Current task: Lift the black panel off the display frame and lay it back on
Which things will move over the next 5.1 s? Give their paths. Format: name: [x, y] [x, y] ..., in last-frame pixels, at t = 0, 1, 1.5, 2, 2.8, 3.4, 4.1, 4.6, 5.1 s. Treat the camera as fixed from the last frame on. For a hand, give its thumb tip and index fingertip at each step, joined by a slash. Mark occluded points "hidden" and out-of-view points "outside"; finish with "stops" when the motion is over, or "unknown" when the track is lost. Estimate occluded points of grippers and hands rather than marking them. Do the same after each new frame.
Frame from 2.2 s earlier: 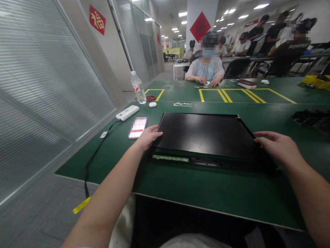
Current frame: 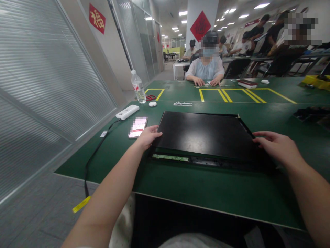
left hand: [165, 135]/[162, 126] [163, 133]/[162, 124] [167, 134]/[164, 129] [167, 135]/[164, 129] [166, 136]/[163, 130] [161, 127]/[160, 122] [162, 131]/[162, 124] [161, 131]/[161, 124] [163, 129]/[161, 123]

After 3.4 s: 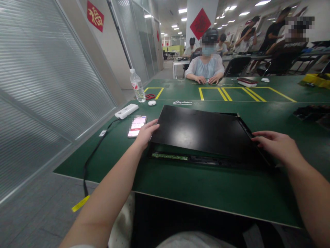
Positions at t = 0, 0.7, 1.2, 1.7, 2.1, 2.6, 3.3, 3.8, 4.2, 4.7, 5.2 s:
left hand: [160, 126]/[160, 121] [161, 130]/[161, 123] [160, 130]/[160, 123] [162, 128]/[161, 122] [164, 130]/[161, 124] [164, 133]/[163, 128] [163, 134]/[163, 130] [164, 136]/[162, 131] [164, 136]/[162, 131] [164, 136]/[162, 131] [162, 136]/[161, 128]

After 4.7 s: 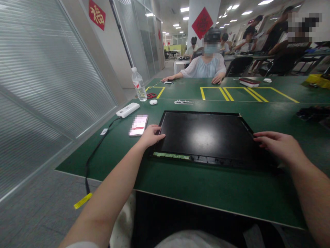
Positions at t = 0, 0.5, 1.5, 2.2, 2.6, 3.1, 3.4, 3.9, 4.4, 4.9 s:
left hand: [165, 135]/[164, 130] [164, 136]/[162, 128] [164, 135]/[163, 127] [164, 135]/[163, 127] [158, 132]/[158, 126] [158, 133]/[161, 132] [159, 126]/[160, 122] [160, 126]/[159, 120] [164, 126]/[156, 120] [162, 129]/[164, 124]
right hand: [258, 139]/[253, 137] [258, 139]/[254, 137] [248, 157]/[243, 137] [247, 156]/[243, 138] [253, 139]/[253, 135] [252, 140]/[251, 137] [254, 139]/[253, 137] [254, 140]/[251, 140] [253, 141]/[250, 140] [251, 141]/[249, 139]

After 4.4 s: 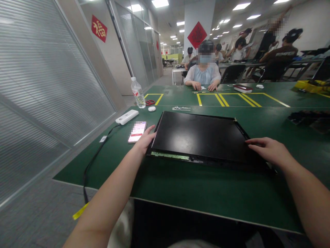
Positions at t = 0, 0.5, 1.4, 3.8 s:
black flat panel: [200, 135] [200, 137] [200, 133] [286, 126]
left hand: [162, 132]/[155, 126] [160, 135]/[162, 131] [161, 128]/[161, 127] [164, 141]/[164, 137]
right hand: [248, 145]/[246, 144] [247, 145]/[245, 143] [248, 142]/[249, 138] [295, 139]/[312, 140]

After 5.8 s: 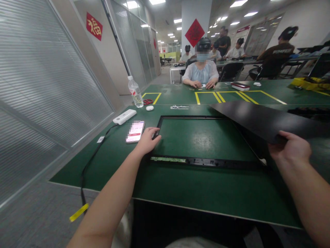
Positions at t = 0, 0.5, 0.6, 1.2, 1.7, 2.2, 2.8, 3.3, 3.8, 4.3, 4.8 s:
black flat panel: [266, 122] [224, 125] [216, 125] [200, 124] [195, 128] [197, 130] [199, 132] [200, 133] [200, 134] stops
left hand: [160, 136]/[160, 130] [149, 123]/[150, 124] [149, 125]/[153, 126] [148, 127]/[151, 118] [151, 130]/[151, 124] [154, 135]/[152, 127] [157, 137]/[154, 129] [158, 138]/[155, 131] [158, 142]/[155, 133] [161, 141]/[159, 131] [162, 140]/[161, 130]

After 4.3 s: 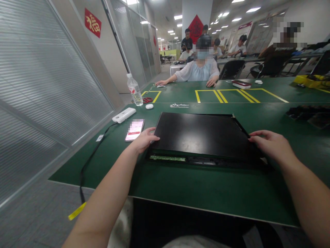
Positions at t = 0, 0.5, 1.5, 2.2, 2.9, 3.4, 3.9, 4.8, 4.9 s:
left hand: [160, 140]/[159, 129] [161, 139]/[160, 129] [162, 140]/[160, 129] [160, 133]/[158, 127] [162, 138]/[161, 132] [160, 139]/[160, 133] stops

